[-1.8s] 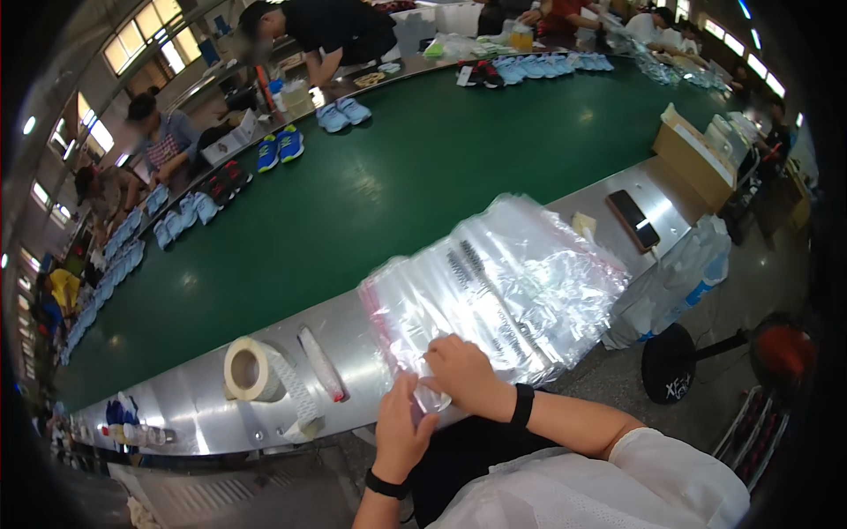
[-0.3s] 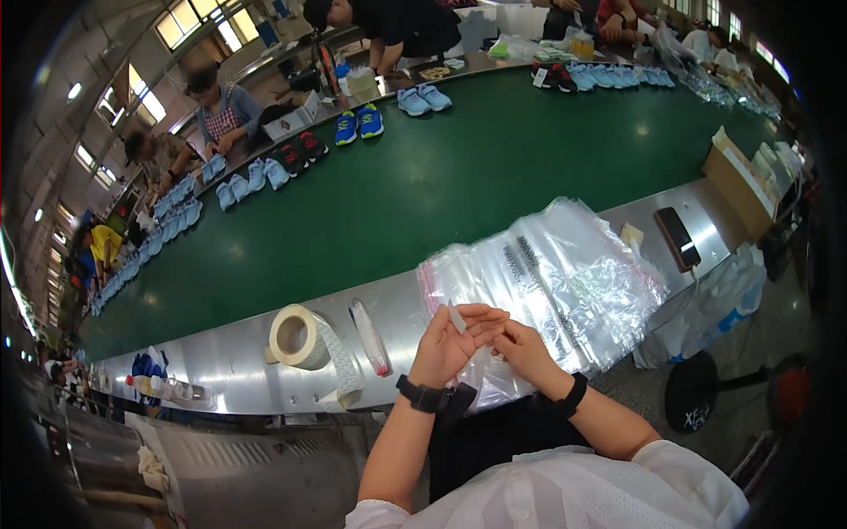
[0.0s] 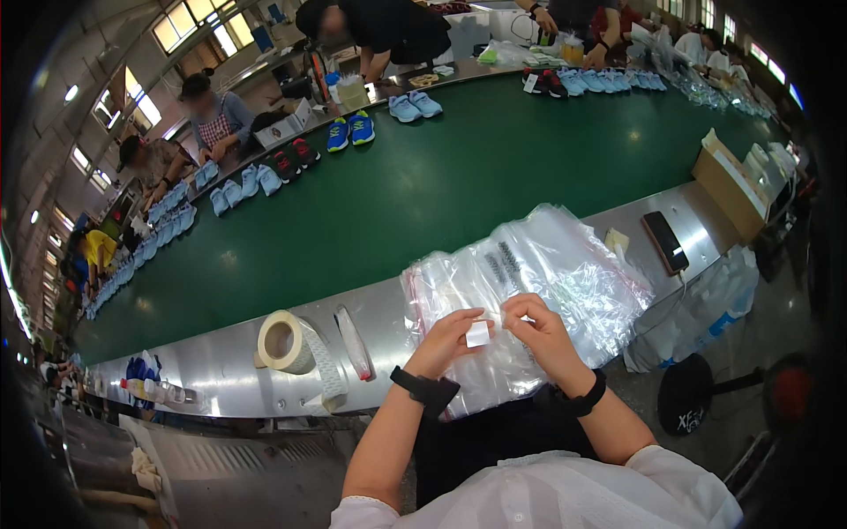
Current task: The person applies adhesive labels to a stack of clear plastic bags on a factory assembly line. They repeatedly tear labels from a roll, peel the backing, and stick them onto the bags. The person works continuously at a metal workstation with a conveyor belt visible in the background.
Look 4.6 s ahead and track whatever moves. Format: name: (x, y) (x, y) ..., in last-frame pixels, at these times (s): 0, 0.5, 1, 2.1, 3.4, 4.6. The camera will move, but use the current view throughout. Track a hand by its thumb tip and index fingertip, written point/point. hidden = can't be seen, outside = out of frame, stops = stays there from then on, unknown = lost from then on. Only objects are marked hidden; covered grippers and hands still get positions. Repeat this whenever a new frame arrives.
strip of white labels on a roll: (330, 377) (330, 377) (330, 377) (387, 402) (411, 403) (400, 388)
clear plastic bag: (470, 304) (467, 321) (579, 250) (589, 274) stops
small white label: hidden hidden hidden hidden (430, 444) (474, 453)
left hand: (471, 316)/(485, 316) (412, 364)/(444, 367) (345, 447)/(339, 443) (389, 415)/(389, 412) (415, 437)/(426, 410) (455, 454)/(451, 428)
right hand: (508, 326)/(505, 327) (478, 401)/(464, 375) (627, 294)/(619, 298) (464, 433)/(458, 434) (484, 413)/(482, 415) (459, 417)/(466, 415)

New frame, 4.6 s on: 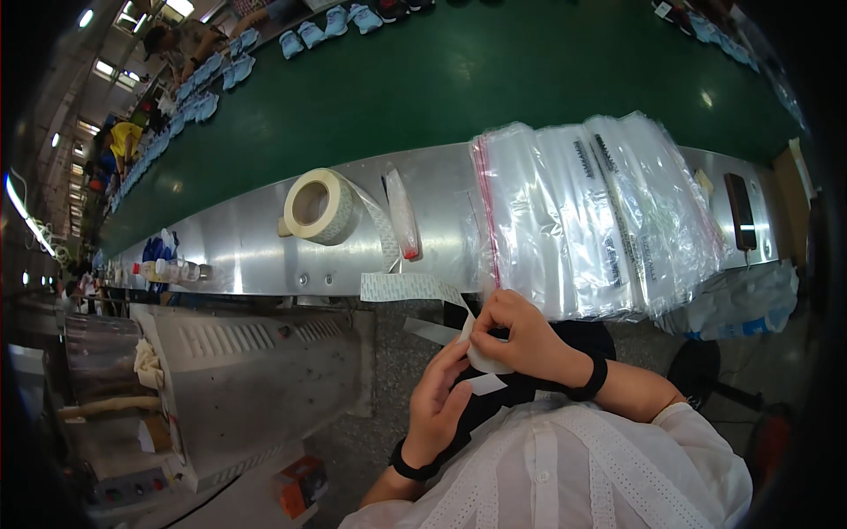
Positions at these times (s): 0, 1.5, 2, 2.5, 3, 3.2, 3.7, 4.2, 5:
strip of white labels on a roll: (417, 287) (390, 287) stops
clear plastic bag: (553, 218) (544, 199) (550, 195) (552, 194) (557, 186) (557, 205) (588, 201) (656, 206) (656, 206)
small white label: (486, 384) hidden hidden (487, 202) (519, 187) (443, 232) (473, 255) hidden hidden
small white label: (466, 331) hidden hidden (575, 220) hidden hidden hidden hidden hidden
left hand: (464, 380)/(467, 347) (506, 306)/(488, 247) (501, 298)/(485, 248) (481, 212)/(553, 209) (505, 189)/(561, 213) (434, 225)/(523, 228) (459, 251)/(488, 243) (498, 304)/(468, 245) (475, 300)/(465, 257)
right hand: (479, 335)/(488, 334) (527, 245)/(537, 230) (522, 248)/(532, 235) (555, 236)/(551, 241) (581, 247)/(580, 232) (547, 304)/(563, 255) (648, 211)/(631, 215) (529, 264)/(538, 248) (514, 234)/(523, 235)

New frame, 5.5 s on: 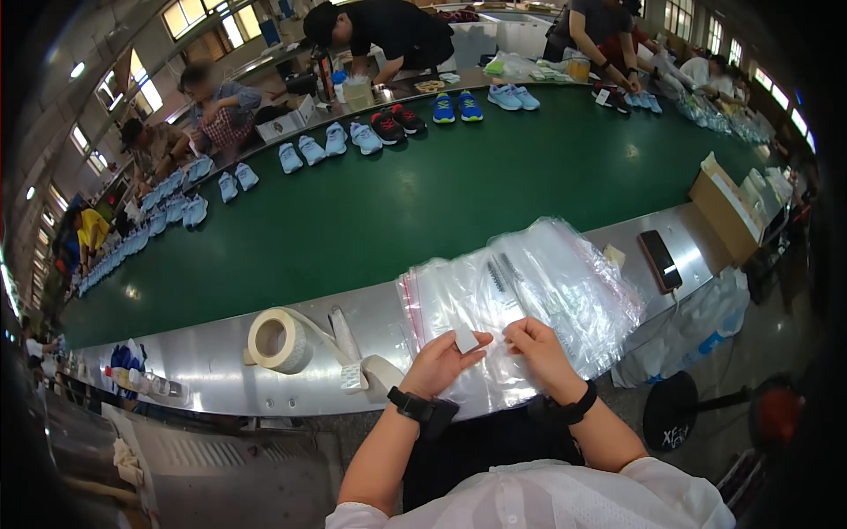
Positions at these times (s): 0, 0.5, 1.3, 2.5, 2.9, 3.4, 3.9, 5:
strip of white labels on a roll: (357, 374) (357, 374) (357, 374) (378, 415) (381, 418) (391, 426) (390, 416) (337, 402)
clear plastic bag: (470, 317) (457, 321) (575, 291) (583, 292) stops
clear plastic bag: hidden hidden (460, 349) (460, 349) (460, 349) (460, 349) (460, 349) (472, 313)
small white label: hidden hidden hidden (425, 464) (417, 469) (405, 468) (432, 470) hidden
left hand: (450, 328)/(478, 330) (449, 334)/(473, 341) (359, 432)/(348, 418) (418, 456)/(417, 447) (390, 461)/(404, 436) (407, 471)/(399, 448) (415, 471)/(417, 444) (474, 413)/(443, 365)
right hand: (509, 331)/(505, 338) (474, 398)/(472, 361) (641, 319)/(638, 318) (425, 453)/(432, 447) (450, 441)/(452, 436) (433, 433)/(436, 431) (425, 438)/(433, 440) (469, 353)/(480, 340)

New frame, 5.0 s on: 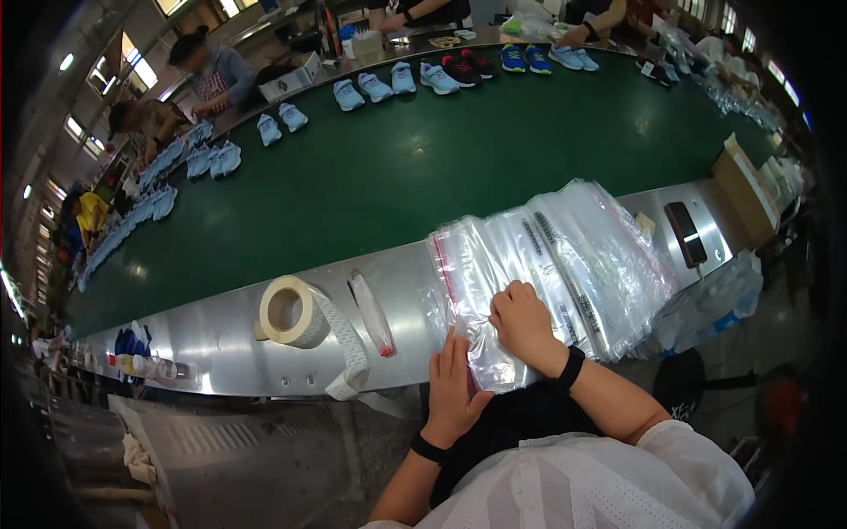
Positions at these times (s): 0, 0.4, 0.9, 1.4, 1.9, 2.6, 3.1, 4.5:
clear plastic bag: (496, 284) (496, 288) (508, 288) (509, 281) (507, 292) (599, 266) stops
clear plastic bag: hidden hidden hidden hidden hidden (492, 287) (487, 289) (476, 279)
left hand: (496, 393)/(461, 339) (492, 392)/(457, 339) (397, 327)/(477, 303) (488, 291)/(512, 298) (430, 343)/(489, 341) (485, 392)/(465, 355) (478, 393)/(458, 355) (505, 300)/(512, 300)
right hand: (488, 324)/(499, 311) (485, 327)/(492, 316) (515, 316)/(517, 322) (535, 309)/(533, 304) (518, 346)/(517, 330) (489, 337)/(497, 321) (480, 333)/(488, 318) (508, 329)/(505, 324)

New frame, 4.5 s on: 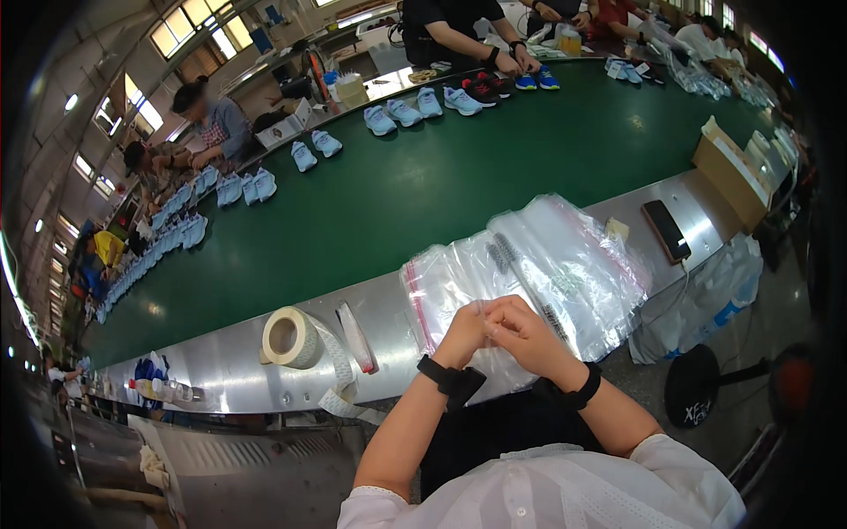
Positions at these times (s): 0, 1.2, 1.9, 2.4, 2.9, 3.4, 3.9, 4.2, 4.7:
strip of white labels on a roll: (337, 398) (366, 400) (400, 411) (396, 408) (399, 405) (404, 401) (416, 400) (376, 398) (376, 398)
clear plastic bag: (463, 294) (587, 269) stops
clear plastic bag: hidden (497, 312) (497, 312) (497, 312) (497, 312) (497, 312) (497, 312) (489, 297) (489, 298)
small white label: hidden hidden hidden (403, 423) (406, 429) (439, 439) (391, 432) hidden hidden
left hand: (493, 311)/(501, 311) (388, 422)/(375, 415) (411, 433)/(396, 422) (392, 430)/(399, 419) (392, 431)/(403, 408) (428, 444)/(418, 420) (386, 435)/(377, 409) (484, 383)/(456, 346) (495, 390)/(458, 353)
right hand: (492, 334)/(490, 330) (653, 292)/(653, 279) (436, 413)/(437, 411) (436, 406)/(439, 404) (429, 407)/(428, 407) (418, 408)/(422, 411) (457, 389)/(466, 386) (484, 345)/(494, 326) (487, 336)/(495, 326)

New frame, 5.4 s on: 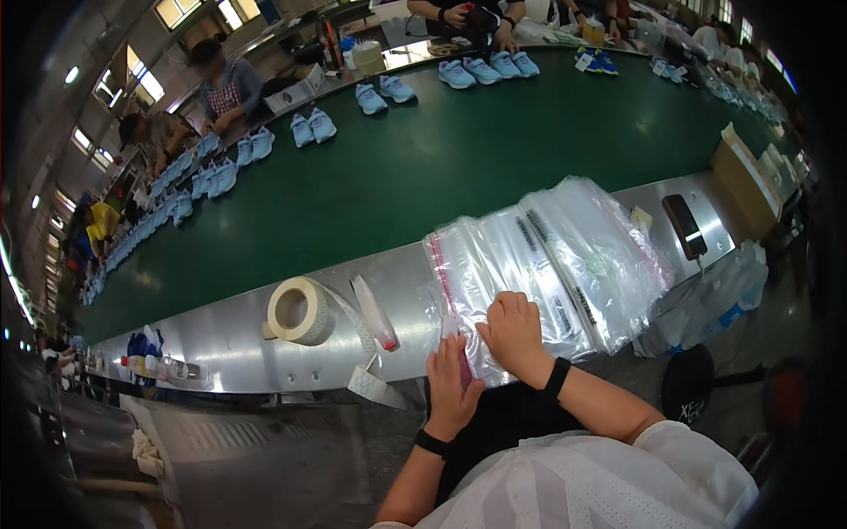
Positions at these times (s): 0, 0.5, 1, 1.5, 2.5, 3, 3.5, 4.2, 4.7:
clear plastic bag: (492, 282) (486, 282) (488, 275) (494, 271) (588, 255) (595, 259) stops
clear plastic bag: hidden hidden hidden hidden (499, 295) (484, 286) (484, 291) (486, 273) (495, 293)
small white label: hidden hidden (445, 289) (486, 274) hidden hidden hidden hidden hidden
left hand: (486, 380)/(454, 338) (477, 374)/(445, 336) (431, 297)/(495, 282) (470, 278)/(517, 292) (477, 380)/(465, 347) (484, 384)/(467, 348) (472, 378)/(462, 348) (519, 291)/(529, 300) (402, 372)/(437, 368)
right hand: (482, 328)/(493, 315) (484, 323)/(491, 316) (509, 311)/(510, 318) (531, 326)/(534, 307) (605, 303)/(611, 293) (485, 326)/(494, 313) (497, 312)/(499, 312) (525, 310)/(520, 307) (506, 357)/(502, 342)

